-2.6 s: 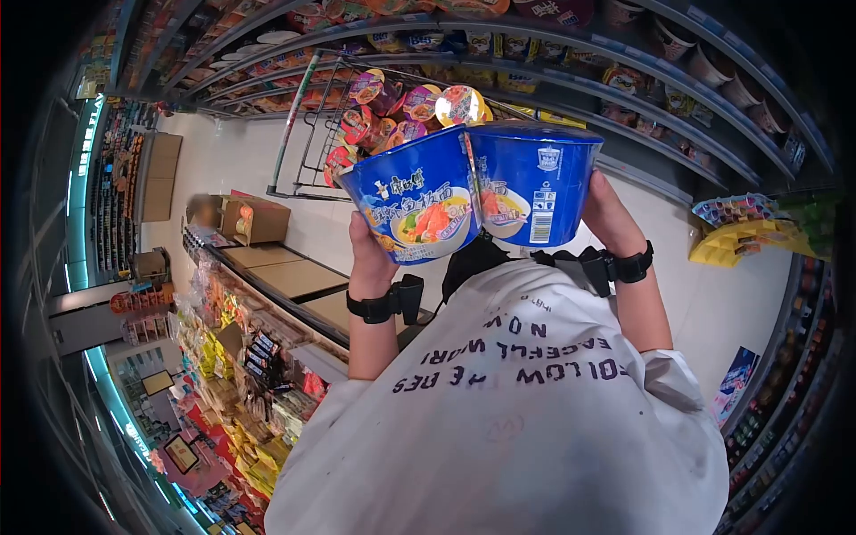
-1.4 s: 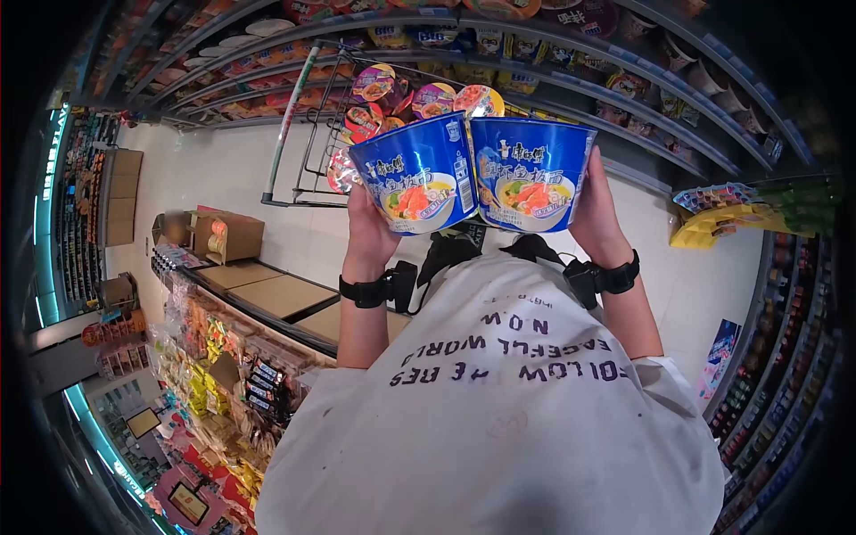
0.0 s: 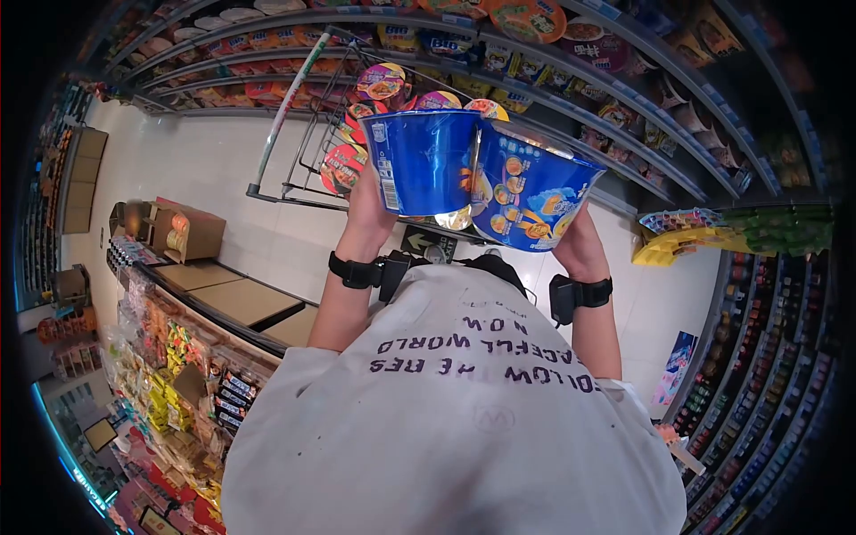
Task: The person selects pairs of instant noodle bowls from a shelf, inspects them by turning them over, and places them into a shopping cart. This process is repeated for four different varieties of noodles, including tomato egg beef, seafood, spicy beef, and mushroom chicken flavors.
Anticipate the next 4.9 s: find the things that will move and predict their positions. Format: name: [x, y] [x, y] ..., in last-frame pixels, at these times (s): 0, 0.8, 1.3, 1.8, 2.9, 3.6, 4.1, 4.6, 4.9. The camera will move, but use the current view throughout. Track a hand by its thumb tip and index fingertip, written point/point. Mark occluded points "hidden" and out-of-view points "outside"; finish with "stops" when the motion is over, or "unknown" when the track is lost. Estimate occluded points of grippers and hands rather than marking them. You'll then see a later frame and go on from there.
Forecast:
blue seafood noodle bowl: [421, 162] [404, 162] [415, 173] [411, 158] [387, 163] [383, 175] [405, 162] [392, 181] [404, 169]
blue seafood noodle bowl: [534, 187] [514, 180] [522, 183] [506, 173] [511, 169] [511, 178] [516, 179] [524, 189] [520, 171]
left hand: [369, 152]/[400, 145] [341, 157]/[388, 143] [343, 155]/[397, 139] [360, 152]/[396, 145] [318, 163]/[382, 141] [327, 162]/[377, 142] [349, 173]/[392, 142] [371, 231]/[365, 158] [371, 195]/[381, 143]
right hand: [580, 198]/[545, 178] [574, 189]/[529, 168] [572, 201]/[530, 175] [550, 175]/[528, 156] [568, 174]/[519, 156] [576, 183]/[534, 162] [557, 201]/[529, 163] [526, 232]/[537, 177] [538, 223]/[539, 162]

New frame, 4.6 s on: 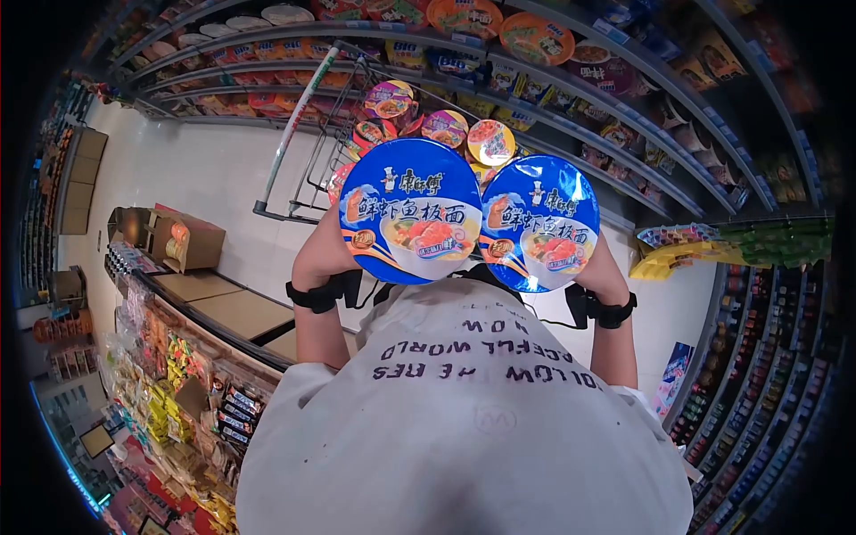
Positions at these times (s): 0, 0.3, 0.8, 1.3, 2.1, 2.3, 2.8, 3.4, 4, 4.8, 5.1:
blue seafood noodle bowl: [411, 211] [424, 200] [394, 148] [431, 191] [462, 221] [463, 223] [453, 224] stops
blue seafood noodle bowl: [539, 223] [537, 207] [564, 185] [548, 195] [506, 232] [501, 236] [474, 238] [516, 239] [540, 167] [534, 165] [534, 165]
left hand: [393, 263]/[385, 188] [396, 230]/[400, 173] [342, 160]/[401, 148] [423, 203]/[411, 175] [463, 228]/[458, 211] [455, 223]/[457, 204] [443, 236]/[450, 224] [497, 227]/[496, 234] [544, 174]/[530, 146] [541, 215]/[539, 198] [542, 211]/[536, 199]
right hand: [540, 265]/[551, 211] [553, 258]/[553, 196] [605, 203]/[550, 188] [581, 210]/[547, 200] [523, 241]/[508, 236] [519, 243]/[506, 237] [492, 238]/[482, 237] [516, 263]/[530, 233] [554, 182]/[551, 173] [565, 208]/[561, 208] [591, 232]/[586, 231]

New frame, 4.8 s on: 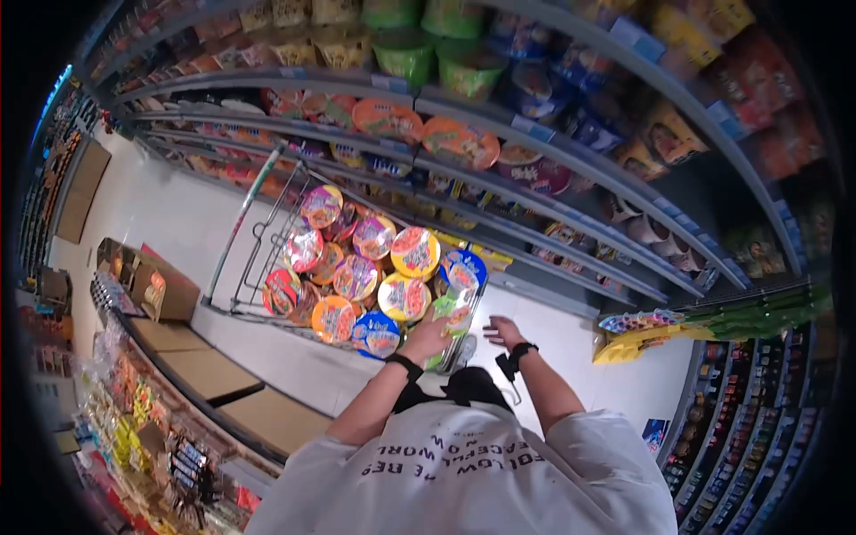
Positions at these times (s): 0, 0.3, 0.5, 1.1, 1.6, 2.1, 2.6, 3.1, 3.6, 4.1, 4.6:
yellow beef noodle bowl: hidden outside outside outside outside outside outside outside outside [425, 243] [323, 412]
yellow beef noodle bowl: hidden [709, 5] [709, 5] [709, 5] [709, 5] [709, 5] [709, 5] [709, 4] [742, 34] [574, 231] [451, 328]
left hand: [448, 336]/[450, 317] [437, 339]/[438, 324] [450, 342]/[454, 323] [445, 367]/[438, 360] [385, 360]/[384, 353] [402, 39]/[423, 33] unknown
right hand: [491, 319]/[489, 317] [508, 350]/[507, 345] [537, 336]/[534, 330] [462, 358]/[456, 343] [481, 361]/[481, 355] [720, 148]/[715, 125] [737, 36]/[752, 28] [736, 35]/[746, 24] [762, 84]/[768, 48] [563, 295]/[579, 243] [487, 389]/[460, 355]

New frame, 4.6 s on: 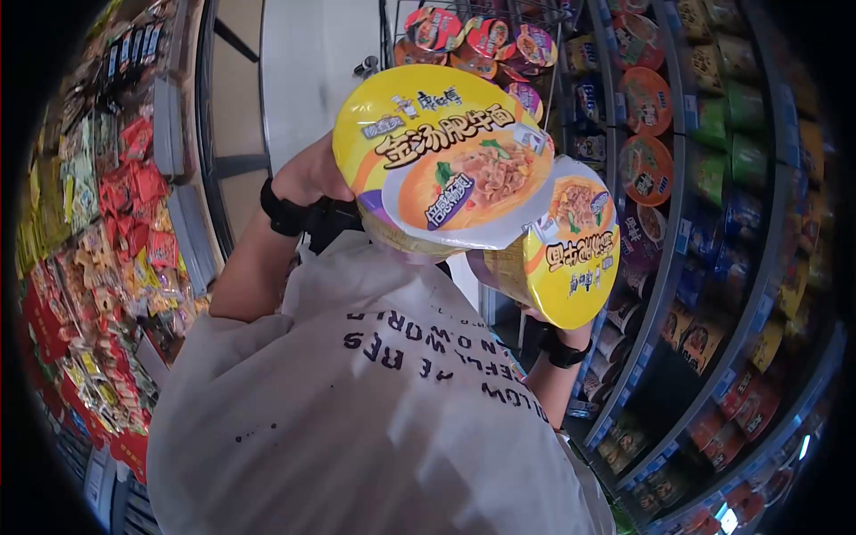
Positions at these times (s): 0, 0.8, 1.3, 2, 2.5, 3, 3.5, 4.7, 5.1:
yellow beef noodle bowl: [443, 160] [451, 278] [461, 321] [495, 357] [493, 377] [513, 348] [537, 300] [549, 304] [537, 327]
yellow beef noodle bowl: [562, 245] [548, 301] [546, 366] [556, 377] [548, 368] [545, 344] [566, 314] [564, 315] [577, 346]
left hand: [369, 198]/[408, 130] [418, 355]/[430, 263] [447, 357]/[429, 291] [480, 384]/[495, 338] [477, 424]/[483, 351] [511, 368]/[516, 323] [546, 305]/[540, 289] [560, 308]/[553, 289] [522, 374]/[524, 305]
right hand: [527, 308]/[548, 267] [558, 333]/[570, 313] [561, 393]/[565, 340] [578, 413]/[571, 357] [569, 388]/[566, 344] [569, 361]/[569, 328] [596, 334]/[578, 315] [601, 341]/[580, 314] [582, 389]/[580, 333]

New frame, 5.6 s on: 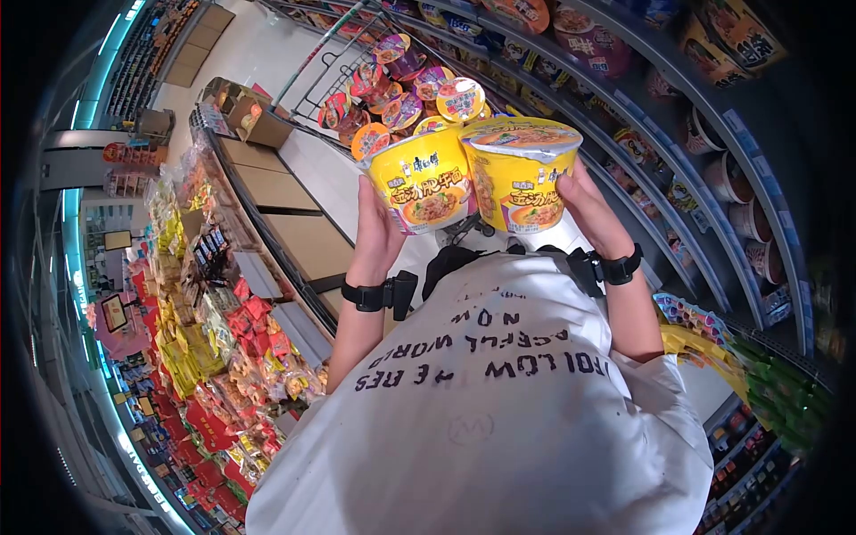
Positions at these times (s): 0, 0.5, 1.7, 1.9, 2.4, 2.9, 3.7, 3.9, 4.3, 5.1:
yellow beef noodle bowl: [420, 179] [415, 190] [419, 187] [414, 185] [411, 195] [393, 192] [349, 258] [329, 269] [289, 238] [314, 194]
yellow beef noodle bowl: [522, 173] [532, 180] [528, 181] [527, 179] [518, 184] [490, 176] [428, 217] [399, 223] [350, 193] [385, 197]
left hand: [361, 176]/[404, 161] [351, 198]/[392, 172] [357, 188]/[401, 168] [358, 185]/[399, 164] [335, 195]/[382, 170] [341, 198]/[376, 178] [312, 282]/[346, 259] [297, 290]/[325, 269] [272, 251]/[288, 235] [282, 196]/[322, 173]
right hand: [564, 178]/[548, 140] [589, 163]/[546, 151] [583, 176]/[546, 151] [591, 174]/[555, 144] [579, 186]/[540, 156] [545, 151]/[518, 145] [447, 187]/[429, 191] [414, 189]/[402, 195] [354, 173]/[356, 174] [401, 199]/[410, 188]

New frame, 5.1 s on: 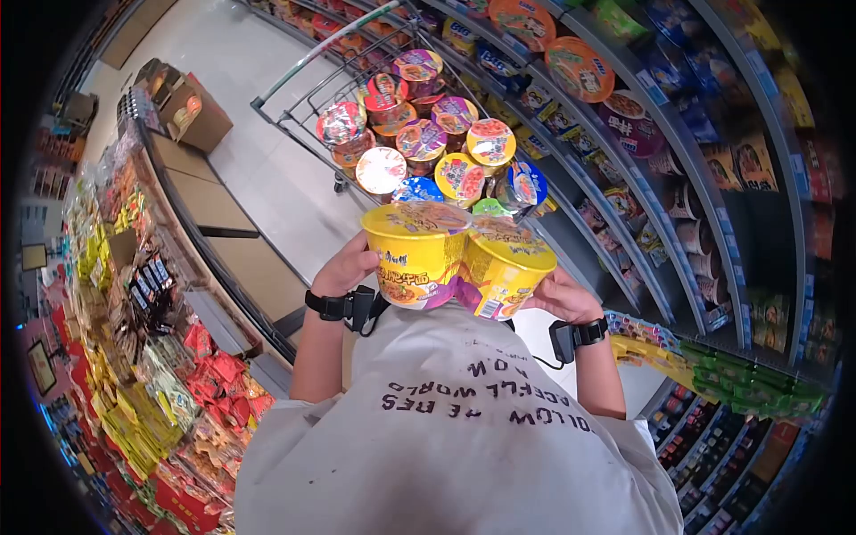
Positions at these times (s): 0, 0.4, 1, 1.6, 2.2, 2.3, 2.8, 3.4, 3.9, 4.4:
yellow beef noodle bowl: [416, 253] [478, 263] [469, 225] [456, 226] stops
yellow beef noodle bowl: [506, 265] [533, 290] [523, 223] [502, 207] stops
left hand: [373, 252]/[401, 220] [449, 277]/[467, 250] [462, 229]/[452, 218] [446, 234]/[440, 229] [440, 234]/[437, 228] [439, 232]/[438, 228] [426, 220]/[428, 218] [385, 192]/[384, 190] [736, 237]/[717, 171] unknown
right hand: [547, 276]/[520, 254] [558, 291]/[542, 276] [537, 232]/[534, 225] [508, 232]/[516, 222] [507, 237]/[514, 228] [508, 238]/[515, 229] [516, 241]/[510, 242] [597, 235]/[588, 228] [784, 289]/[787, 280] unknown

